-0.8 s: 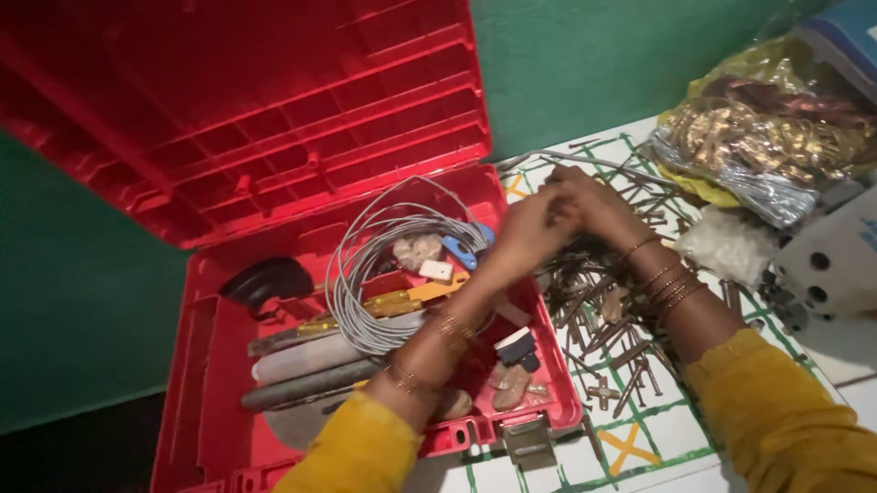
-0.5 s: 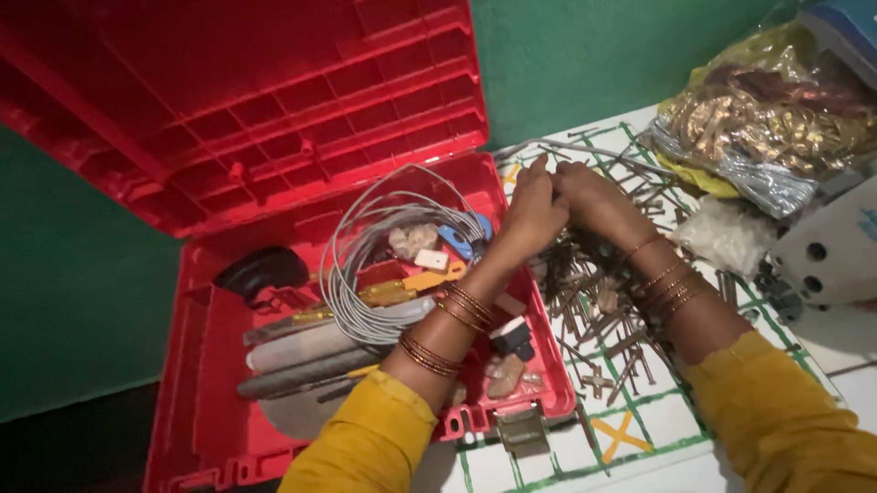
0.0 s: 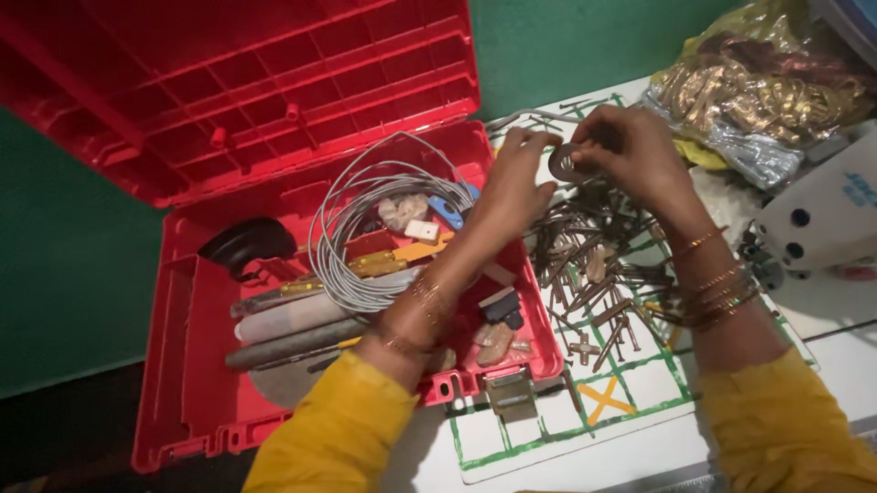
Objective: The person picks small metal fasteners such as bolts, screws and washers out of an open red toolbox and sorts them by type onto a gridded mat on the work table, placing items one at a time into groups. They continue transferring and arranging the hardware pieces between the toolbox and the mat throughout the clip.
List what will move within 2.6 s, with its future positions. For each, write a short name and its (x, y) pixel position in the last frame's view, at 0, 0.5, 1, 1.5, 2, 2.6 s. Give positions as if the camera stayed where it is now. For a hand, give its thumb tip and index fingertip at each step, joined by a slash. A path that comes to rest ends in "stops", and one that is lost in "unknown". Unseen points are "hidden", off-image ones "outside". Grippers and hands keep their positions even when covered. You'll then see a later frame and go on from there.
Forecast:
large round metal washer: (566, 163) (448, 177) (392, 222) (394, 231) (393, 228) hidden
left hand: (554, 183)/(557, 135) (455, 195)/(450, 162) (394, 222)/(390, 203) (396, 224)/(393, 209) (487, 194)/(488, 178) (469, 185)/(476, 169)
right hand: (575, 159)/(579, 145) (466, 174)/(460, 152) (425, 229)/(397, 215) (420, 204)/(402, 187) (547, 118)/(541, 106) (549, 105)/(550, 102)

